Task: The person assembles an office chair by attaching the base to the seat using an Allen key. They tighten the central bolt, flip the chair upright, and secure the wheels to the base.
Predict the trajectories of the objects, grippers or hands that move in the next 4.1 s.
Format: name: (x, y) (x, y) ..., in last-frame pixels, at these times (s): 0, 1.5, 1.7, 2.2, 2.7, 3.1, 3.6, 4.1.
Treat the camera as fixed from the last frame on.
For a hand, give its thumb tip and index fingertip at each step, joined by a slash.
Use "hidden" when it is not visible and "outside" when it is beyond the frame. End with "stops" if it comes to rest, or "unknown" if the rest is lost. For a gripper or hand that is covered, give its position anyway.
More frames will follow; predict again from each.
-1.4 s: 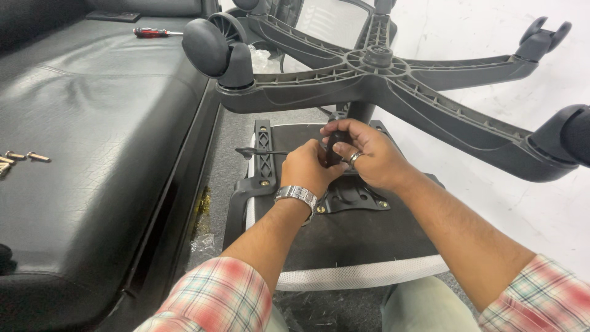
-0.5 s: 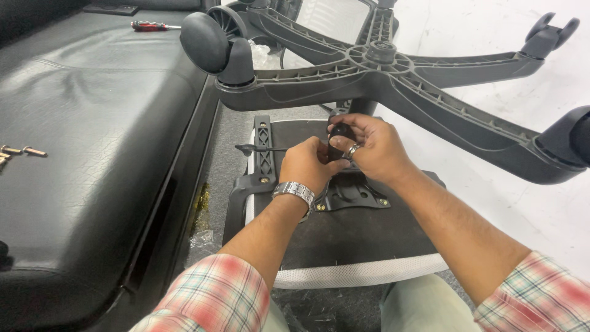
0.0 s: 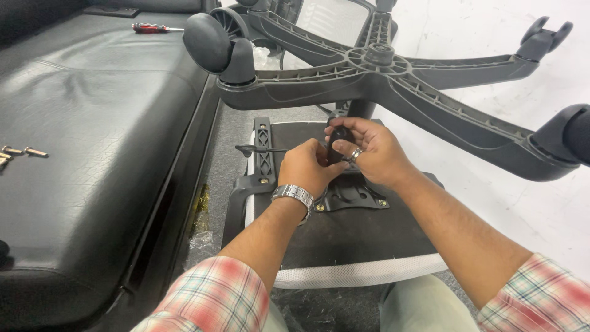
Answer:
black-handled screwdriver: (337, 148) (335, 150) (336, 150) (348, 152) (395, 152) (404, 153) stops
left hand: (346, 168)/(323, 161) (343, 171)/(327, 165) (343, 172)/(328, 166) (352, 175)/(337, 167) (397, 175)/(384, 168) (406, 170)/(397, 165) stops
right hand: (336, 145)/(330, 124) (331, 144)/(333, 128) (331, 146)/(337, 130) (342, 157)/(350, 131) (392, 151)/(400, 131) (405, 150)/(406, 144) stops

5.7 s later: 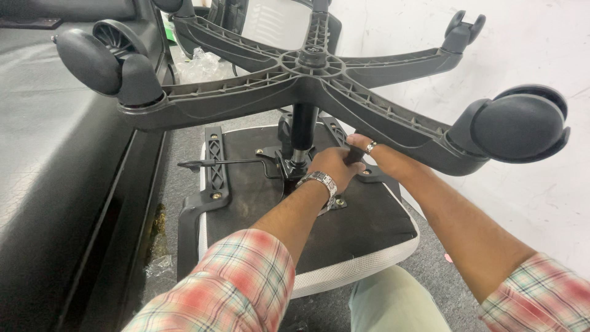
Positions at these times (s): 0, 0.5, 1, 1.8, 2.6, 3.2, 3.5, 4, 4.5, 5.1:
right hand: (353, 138)/(355, 144) (362, 149)/(353, 135) (352, 153)/(357, 155) (363, 145)/(352, 135) (353, 146)/(357, 154) (355, 139)/(352, 141) (353, 141)/(357, 144) (369, 142)/(354, 139) (360, 143)/(362, 145) (352, 137)/(364, 138)

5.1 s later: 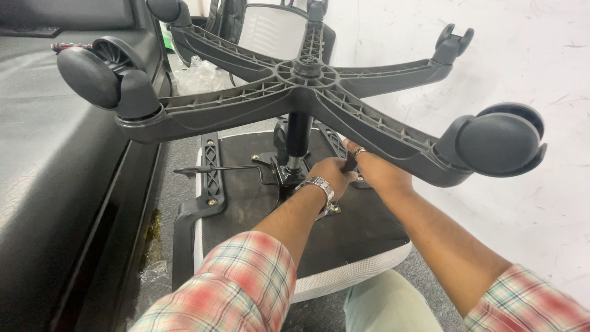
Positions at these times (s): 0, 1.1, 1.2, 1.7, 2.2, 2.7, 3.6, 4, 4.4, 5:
office chair with five-star wheeled base: (296, 153) (296, 153) (300, 153) (299, 152) (298, 152) (299, 152) (297, 145) (299, 136) (300, 139) (290, 139)
black-handled screwdriver: (350, 163) (275, 181) (265, 209) (263, 242) (234, 252) (184, 267) (172, 268) (168, 223) (162, 209) (216, 252)
left hand: (355, 175)/(352, 168) (292, 177)/(296, 188) (282, 210)/(285, 223) (277, 248)/(266, 261) (245, 257)/(225, 265) (225, 256)/(204, 280) (210, 242)/(202, 267) (204, 208)/(185, 234) (198, 198)/(178, 222) (246, 224)/(241, 248)
right hand: (347, 142)/(358, 143) (377, 185)/(382, 183) (383, 198)/(393, 192) (378, 214)/(391, 220) (383, 208)/(390, 224) (383, 207)/(392, 224) (380, 205)/(375, 217) (371, 204)/(375, 217) (370, 214)/(366, 224) (360, 213)/(352, 219)

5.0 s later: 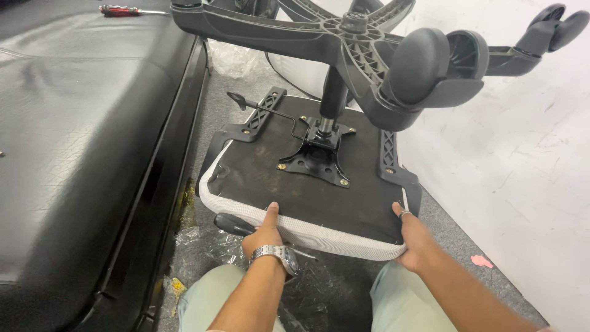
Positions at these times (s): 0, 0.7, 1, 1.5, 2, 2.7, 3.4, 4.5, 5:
office chair with five-star wheeled base: (328, 120) (321, 112) (313, 116) (309, 120) (316, 119) (311, 123) (323, 127) (324, 125) (328, 123)
black-handled screwdriver: (243, 229) (213, 183) (190, 169) (180, 168) (233, 219) (237, 229) (225, 207) (204, 182) (265, 241)
left hand: (275, 204)/(267, 227) (249, 170)/(237, 188) (224, 161)/(214, 180) (211, 163)/(205, 181) (264, 208)/(250, 228) (262, 221)/(254, 234) (255, 209)/(238, 216) (233, 183)/(219, 193) (291, 229)/(281, 250)
right hand: (395, 204)/(384, 209) (369, 198)/(359, 206) (340, 210)/(321, 220) (323, 222)/(306, 259) (402, 180)/(403, 195) (374, 171)/(367, 177) (381, 187)/(375, 194) (375, 199)/(362, 224) (429, 183)/(450, 191)

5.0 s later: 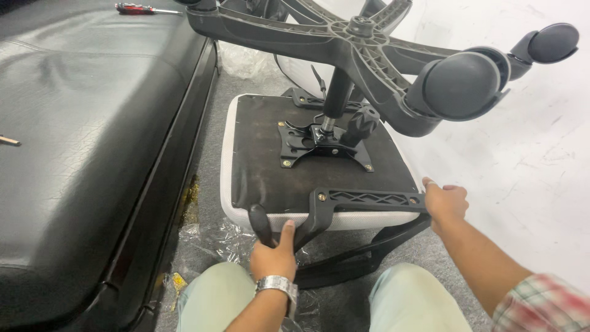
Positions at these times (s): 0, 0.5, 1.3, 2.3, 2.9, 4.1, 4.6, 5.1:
office chair with five-star wheeled base: (330, 121) (328, 119) (317, 123) (313, 129) (319, 128) (320, 133) (335, 141) (337, 148)
black-handled screwdriver: (265, 233) (289, 219) (249, 198) (189, 184) (237, 192) (256, 194) (250, 178) (245, 168)
left hand: (291, 223)/(280, 243) (330, 230)/(294, 231) (285, 216)/(259, 208) (220, 185)/(209, 194) (263, 192)/(245, 213) (287, 213)/(256, 218) (276, 200)/(251, 201) (270, 192)/(248, 189)
right hand: (427, 183)/(448, 191) (419, 186)/(410, 200) (394, 192)/(388, 206) (339, 254)/(326, 265) (353, 238)/(349, 254) (404, 192)/(392, 201) (412, 221)/(398, 233) (407, 235)/(393, 247)

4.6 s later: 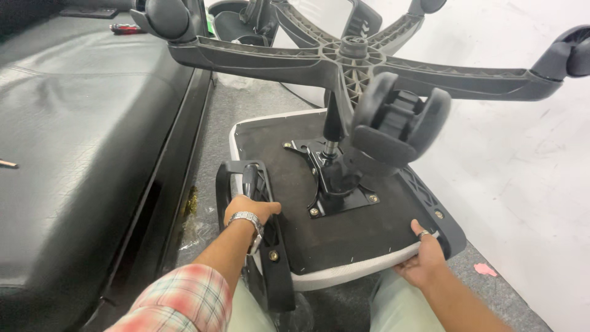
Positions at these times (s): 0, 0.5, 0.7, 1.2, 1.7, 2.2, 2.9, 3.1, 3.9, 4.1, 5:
office chair with five-star wheeled base: (332, 146) (335, 153) (335, 152) (335, 155) (326, 156) (326, 162) (326, 154) stops
black-handled screwdriver: (250, 189) (245, 180) (243, 178) (283, 182) (302, 198) (304, 193) (288, 176) (292, 161) (319, 151) stops
left hand: (277, 209)/(253, 212) (271, 202)/(249, 200) (270, 199)/(248, 198) (294, 190)/(268, 195) (303, 209)/(283, 209) (307, 206)/(289, 210) (301, 179)/(286, 189) (309, 168)/(294, 179) (324, 172)/(314, 160) (322, 177)/(312, 165) (320, 180)/(314, 168)
right hand: (414, 222)/(401, 233) (410, 236)/(397, 248) (410, 234)/(397, 243) (390, 230)/(386, 269) (351, 138)/(341, 148) (344, 143)/(337, 157) (265, 119)/(271, 134) (280, 134)/(291, 125) (314, 153)/(309, 132) (314, 158)/(309, 137) (310, 163)/(311, 140)

